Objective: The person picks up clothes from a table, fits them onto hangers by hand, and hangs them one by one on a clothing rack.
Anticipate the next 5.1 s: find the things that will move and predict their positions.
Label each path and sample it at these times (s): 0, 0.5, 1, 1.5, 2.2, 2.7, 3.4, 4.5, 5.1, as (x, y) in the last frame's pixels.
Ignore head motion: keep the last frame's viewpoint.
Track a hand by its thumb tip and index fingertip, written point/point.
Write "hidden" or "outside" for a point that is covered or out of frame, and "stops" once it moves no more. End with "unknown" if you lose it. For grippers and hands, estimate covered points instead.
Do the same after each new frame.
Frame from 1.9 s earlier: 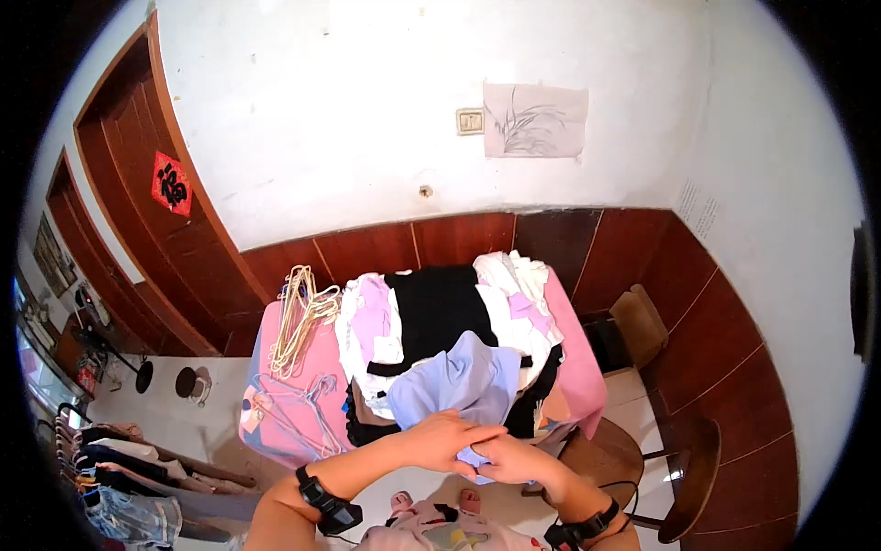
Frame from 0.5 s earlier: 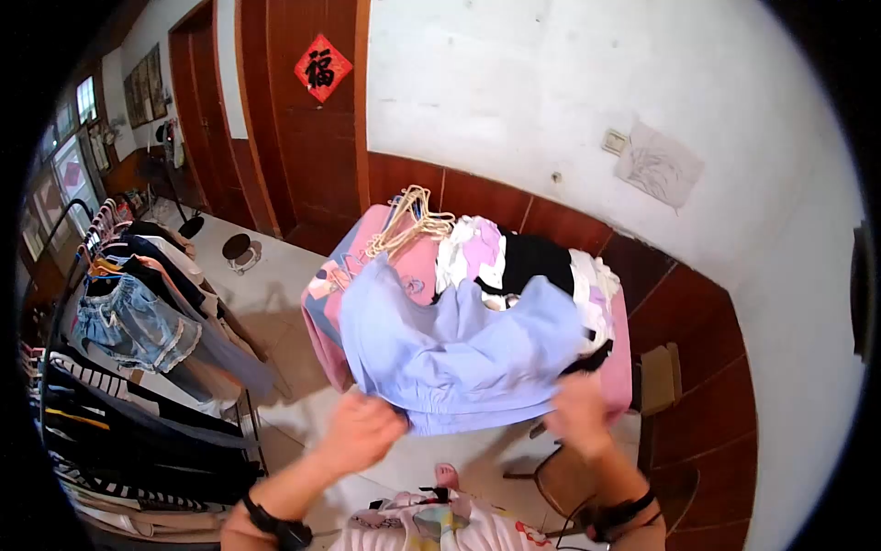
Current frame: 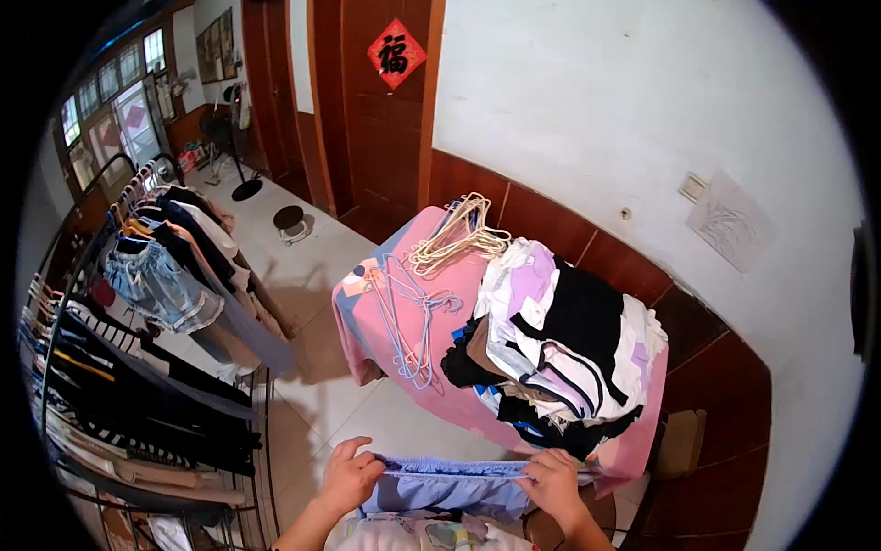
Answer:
lavender shorts: (447, 489) (396, 453) (309, 417) (283, 393) (328, 405) (312, 384) (218, 375) (240, 371) (196, 326)
light blue hanger: (412, 314) (412, 314) (412, 314) (412, 314) (406, 305) (376, 270) (279, 321) (288, 347) (231, 260)
left hand: (379, 470)/(379, 469) (332, 474)/(335, 465) (262, 427)/(258, 411) (258, 408)/(254, 396) (302, 428)/(290, 418) (278, 394)/(278, 382) (194, 376)/(191, 357) (248, 357)/(247, 340) (173, 299)/(180, 277)
right hand: (516, 480)/(523, 473) (462, 453)/(460, 444) (384, 433)/(378, 425) (384, 355)/(378, 343) (425, 302)/(424, 303) (395, 276)/(391, 274) (301, 332)/(327, 337) (275, 335)/(282, 354) (255, 316)/(245, 299)

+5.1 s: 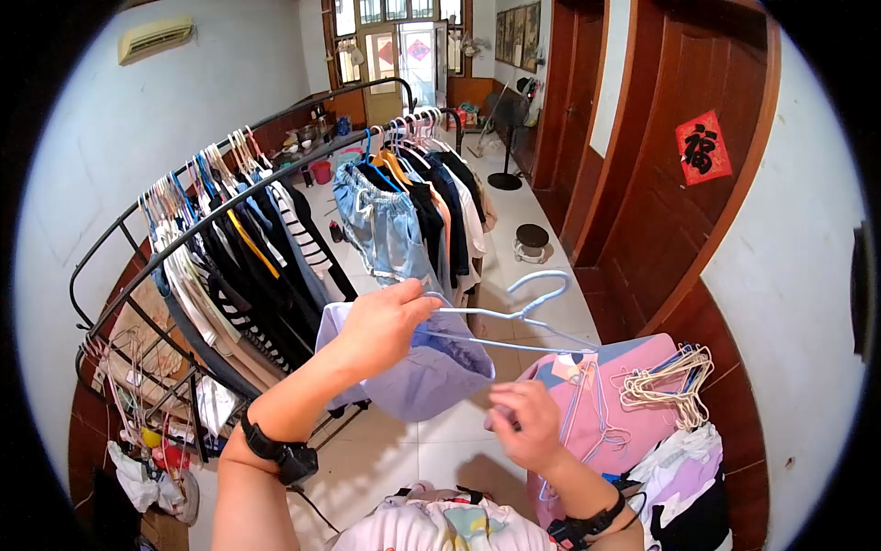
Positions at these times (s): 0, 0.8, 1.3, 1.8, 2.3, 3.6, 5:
lavender shorts: (420, 369) (397, 369) (433, 359) (457, 358) (475, 367) (456, 373) (404, 279)
light blue hanger: (502, 324) (415, 320) (416, 315) (446, 296) (474, 304) (389, 278) (328, 163)
left hand: (410, 320)/(433, 302) (309, 309)/(320, 303) (330, 308)/(341, 306) (391, 308)/(397, 285) (371, 303)/(374, 283) (349, 307)/(345, 286) (378, 251)/(359, 214)
right hand: (490, 401)/(494, 384) (492, 380)/(502, 371) (543, 353)/(561, 334) (454, 304)/(456, 295) (485, 305)/(484, 307) (506, 331)/(513, 316) (392, 245)/(383, 234)

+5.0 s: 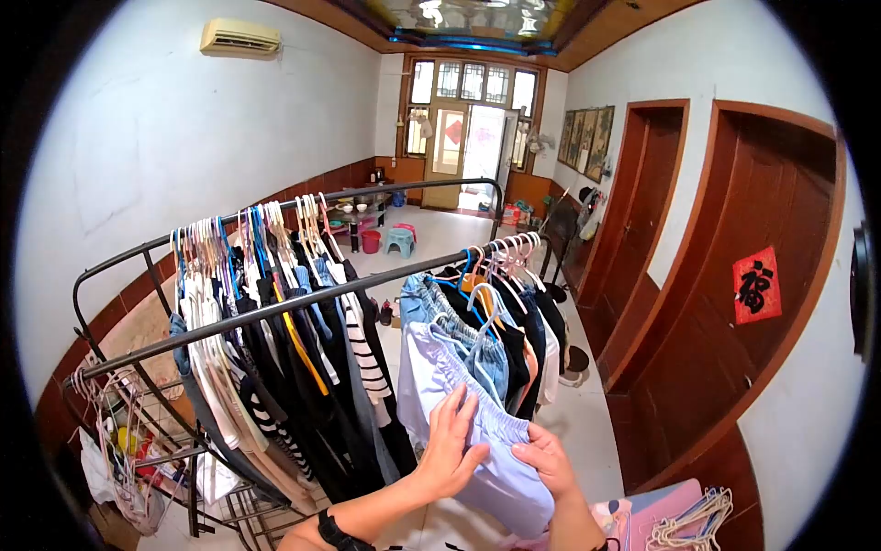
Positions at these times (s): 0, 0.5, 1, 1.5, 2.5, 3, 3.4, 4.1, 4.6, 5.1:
lavender shorts: (475, 434) (452, 364) (431, 342) (439, 338) (458, 382) stops
light blue hanger: (475, 351) (429, 257) (420, 259) (439, 279) (481, 350) stops
left hand: (491, 447)/(474, 395) (469, 372)/(459, 330) (464, 365)/(456, 330) (485, 398)/(492, 364) outside outside outside unknown
right hand: (508, 444)/(495, 423) (481, 359)/(472, 344) (468, 363)/(469, 354) (487, 396)/(489, 389) outside unknown

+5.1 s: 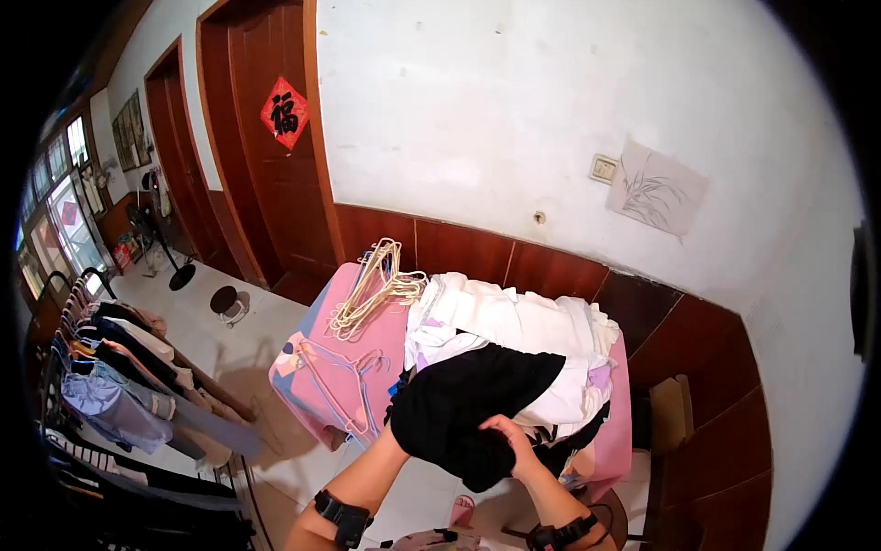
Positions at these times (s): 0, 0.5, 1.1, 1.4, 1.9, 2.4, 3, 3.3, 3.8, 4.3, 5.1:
black tank top: (465, 406) (495, 391) (529, 221) (433, 338) (250, 542) outside outside outside outside outside (126, 530)
left hand: (458, 398)/(471, 382) (517, 374)/(532, 365) (540, 377)/(535, 365) (532, 461)/(518, 452) (171, 517)/(152, 499) (146, 534)/(137, 506) unknown
right hand: (482, 440)/(480, 427) (513, 322)/(519, 322) (543, 167)/(531, 163) (405, 357)/(384, 363) (246, 481)/(241, 491) outside (224, 494)/(213, 493) (218, 454)/(207, 455) (172, 420)/(165, 411) (146, 397)/(144, 393) (94, 431)/(91, 419)

